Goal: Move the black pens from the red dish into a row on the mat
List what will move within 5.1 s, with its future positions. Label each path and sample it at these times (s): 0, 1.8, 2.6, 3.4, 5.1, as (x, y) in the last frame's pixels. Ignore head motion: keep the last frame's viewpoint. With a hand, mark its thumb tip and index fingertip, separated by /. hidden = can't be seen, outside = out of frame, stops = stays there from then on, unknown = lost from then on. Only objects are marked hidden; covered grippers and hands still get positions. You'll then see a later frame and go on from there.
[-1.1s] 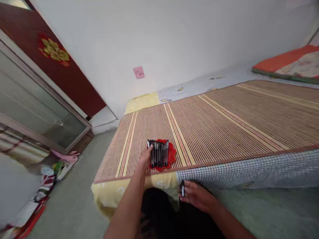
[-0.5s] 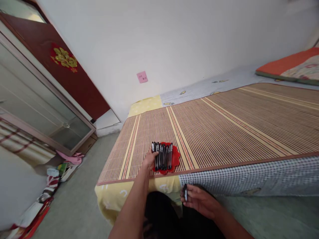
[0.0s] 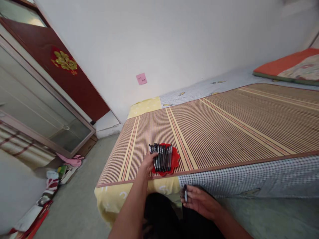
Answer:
bunch of black pens: (161, 157) (163, 146) (161, 149) (159, 146) (162, 150)
red scalloped dish: (166, 160) (159, 150) stops
black pen cap: (185, 193) (172, 144) (179, 136) (181, 135) (179, 135)
black pen: hidden hidden (171, 154) (179, 143) (174, 144)
left hand: (160, 153)/(157, 151) (166, 144)/(159, 139) (184, 164)/(187, 161) (167, 150)/(167, 141) (154, 149)/(153, 144)
right hand: (187, 193)/(184, 192) (167, 146)/(169, 146) (178, 135)/(179, 134) (178, 133)/(181, 137) (175, 134)/(178, 138)

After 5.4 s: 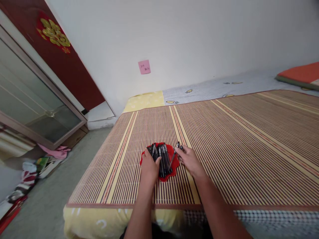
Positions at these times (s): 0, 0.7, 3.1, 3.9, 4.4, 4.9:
bunch of black pens: (160, 160) (159, 158) (160, 159) (160, 159) (156, 152) (161, 153)
black pen cap: (180, 148) (178, 152) (176, 152) hidden hidden (171, 154)
left hand: (158, 156)/(149, 149) (157, 153)/(153, 150) (156, 154)/(155, 153) (165, 155)/(160, 151) (161, 152)/(155, 146) (166, 160)/(159, 150)
right hand: (174, 148)/(175, 151) (171, 153)/(171, 152) (173, 152)/(170, 151) (166, 156)/(167, 147) (164, 154)/(163, 142) (167, 154)/(164, 148)

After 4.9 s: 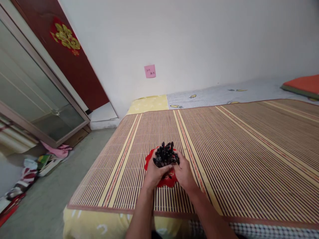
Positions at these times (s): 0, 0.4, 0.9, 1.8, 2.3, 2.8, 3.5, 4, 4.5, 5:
bunch of black pens: (165, 157) (164, 158) (163, 161) (156, 156) (143, 158) (133, 159) (129, 161) (136, 161) (156, 163) (162, 165)
black pen cap: (177, 159) (175, 159) (177, 160) (172, 160) (180, 153) (166, 153) (166, 153) (168, 160) (173, 160) (176, 158)
left hand: (172, 165)/(165, 154) (170, 163)/(162, 149) (169, 164)/(163, 156) (166, 159)/(160, 154) (152, 154)/(148, 152) (139, 155)/(139, 152) (137, 155)/(138, 153) (147, 155)/(145, 153) (163, 157)/(161, 153) (165, 159)/(161, 155)
right hand: (173, 159)/(169, 153) (172, 159)/(167, 151) (171, 158)/(165, 153) (169, 160)/(164, 157) (175, 154)/(172, 152) (169, 157)/(166, 158) (165, 159)/(163, 160) (167, 162)/(171, 166) (163, 163)/(163, 158) (170, 160)/(170, 159)

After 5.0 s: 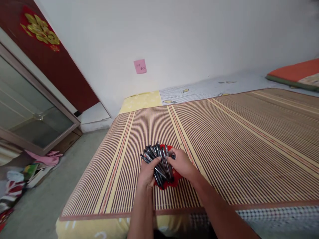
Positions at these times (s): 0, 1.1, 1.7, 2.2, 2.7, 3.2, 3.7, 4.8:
bunch of black pens: (158, 164) (147, 164) (154, 166) (164, 166) (164, 165) stops
black pen cap: (172, 155) (175, 152) (174, 154) (176, 149) (177, 150) (176, 147) (184, 141) (187, 138)
black pen: hidden hidden hidden hidden (163, 169) (164, 160) (170, 153) (176, 154)
left hand: (162, 157)/(157, 153) (153, 157)/(152, 156) (160, 157)/(156, 155) (162, 153)/(158, 152) unknown
right hand: (166, 157)/(166, 156) (168, 154)/(166, 154) (166, 155)/(166, 155) (170, 150)/(172, 155) (170, 151)/(171, 155) (169, 149)/(170, 153) (186, 138)/(185, 133) (189, 135)/(187, 130)

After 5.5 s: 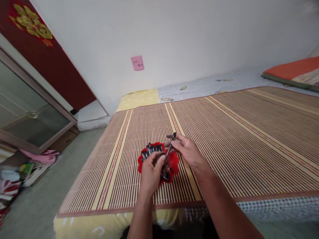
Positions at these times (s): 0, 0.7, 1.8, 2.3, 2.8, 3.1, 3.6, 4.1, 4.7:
bunch of black pens: (156, 158) (153, 165) (156, 162) (157, 160) (153, 156) (151, 150) (154, 150) (153, 151) (159, 162)
left hand: (162, 155)/(163, 156) (141, 156)/(144, 161) (153, 159)/(145, 149) (159, 154)/(153, 149) (159, 150)/(152, 146) (160, 151)/(152, 147) (162, 153)/(154, 145) (160, 154)/(156, 148) (158, 152)/(158, 150)
right hand: (171, 140)/(168, 136) (158, 159)/(160, 158) (162, 159)/(163, 154) (160, 158)/(159, 150) (156, 158)/(154, 145) (158, 156)/(153, 146) (158, 158)/(153, 146) (158, 159)/(151, 147) (163, 153)/(159, 149)

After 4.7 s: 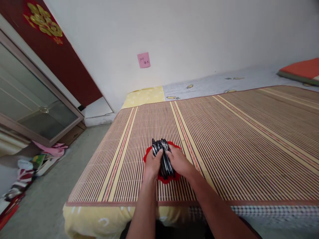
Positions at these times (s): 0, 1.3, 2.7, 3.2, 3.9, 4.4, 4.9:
left hand: (163, 149)/(162, 148) (158, 153)/(153, 148) (149, 161)/(151, 150) (148, 152)/(147, 146) (166, 155)/(158, 142) (166, 156)/(161, 144) (168, 157)/(162, 144)
right hand: (167, 150)/(163, 147) (174, 149)/(169, 145) (170, 156)/(170, 151) (173, 155)/(169, 147) (174, 153)/(170, 144) (172, 154)/(166, 147) (173, 154)/(169, 150)

